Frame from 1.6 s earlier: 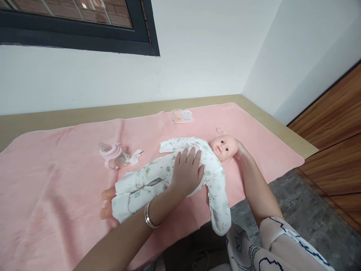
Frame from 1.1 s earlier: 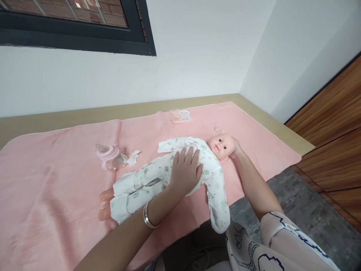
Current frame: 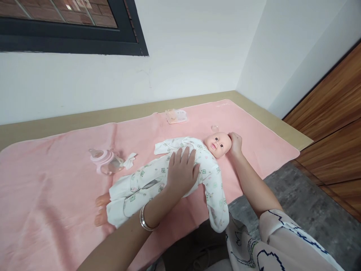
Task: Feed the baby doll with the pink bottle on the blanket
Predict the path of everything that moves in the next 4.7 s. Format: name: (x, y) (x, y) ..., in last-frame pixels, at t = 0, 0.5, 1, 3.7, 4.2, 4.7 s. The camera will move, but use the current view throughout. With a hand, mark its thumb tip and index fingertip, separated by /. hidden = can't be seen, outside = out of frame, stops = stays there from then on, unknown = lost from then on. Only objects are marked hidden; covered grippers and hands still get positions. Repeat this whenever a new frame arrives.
right hand: (229, 136)/(232, 140) (230, 135)/(235, 140) (226, 135)/(225, 137) (223, 135)/(216, 139) unknown

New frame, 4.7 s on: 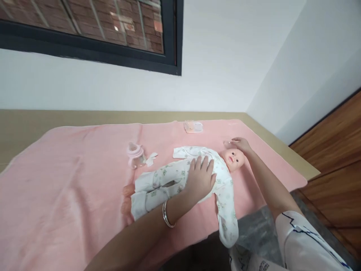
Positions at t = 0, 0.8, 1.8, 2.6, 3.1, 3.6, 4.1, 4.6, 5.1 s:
pink baby bottle with handles: (136, 155) (133, 157) (200, 134) (213, 140) stops
right hand: (232, 143)/(231, 142) (129, 146)/(121, 137) (203, 132)/(201, 129) (230, 141)/(231, 136) (235, 148)/(231, 151) (226, 148)/(223, 144) (231, 143)/(229, 143) (225, 148)/(224, 143) (228, 145)/(229, 151)

